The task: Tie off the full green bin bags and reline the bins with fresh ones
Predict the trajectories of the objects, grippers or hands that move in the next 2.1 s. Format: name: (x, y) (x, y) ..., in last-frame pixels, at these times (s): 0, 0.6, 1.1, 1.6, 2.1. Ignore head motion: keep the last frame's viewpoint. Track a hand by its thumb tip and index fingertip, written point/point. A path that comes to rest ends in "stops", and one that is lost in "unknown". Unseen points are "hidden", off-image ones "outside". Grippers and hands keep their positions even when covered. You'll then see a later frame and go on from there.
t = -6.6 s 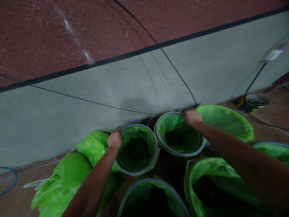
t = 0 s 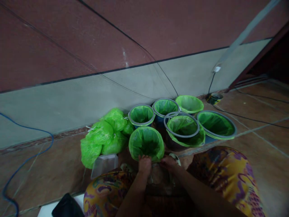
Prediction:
round bin with green liner: (146, 145) (146, 145) (144, 146) (144, 145) (157, 148)
left hand: (150, 161)/(151, 161) (147, 161)/(150, 162) (142, 162)/(144, 158) unknown

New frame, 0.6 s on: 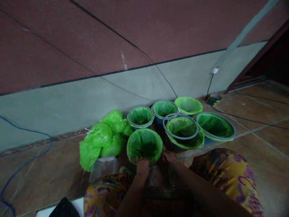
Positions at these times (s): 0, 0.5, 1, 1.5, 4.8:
round bin with green liner: (144, 147) (143, 148) (142, 148) (156, 151) (144, 151)
left hand: (146, 164)/(149, 164) (141, 165)/(143, 161) unknown

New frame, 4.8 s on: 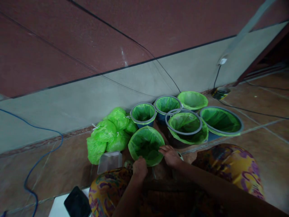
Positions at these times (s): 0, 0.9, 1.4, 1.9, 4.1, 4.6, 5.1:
grey plastic bin rim ring: (184, 122) (184, 122) (184, 122) (184, 122) (184, 122) (183, 119) (173, 122)
right hand: (165, 155)/(159, 153) (159, 162)/(153, 157) (158, 150)/(157, 152) (160, 159)/(155, 156) unknown

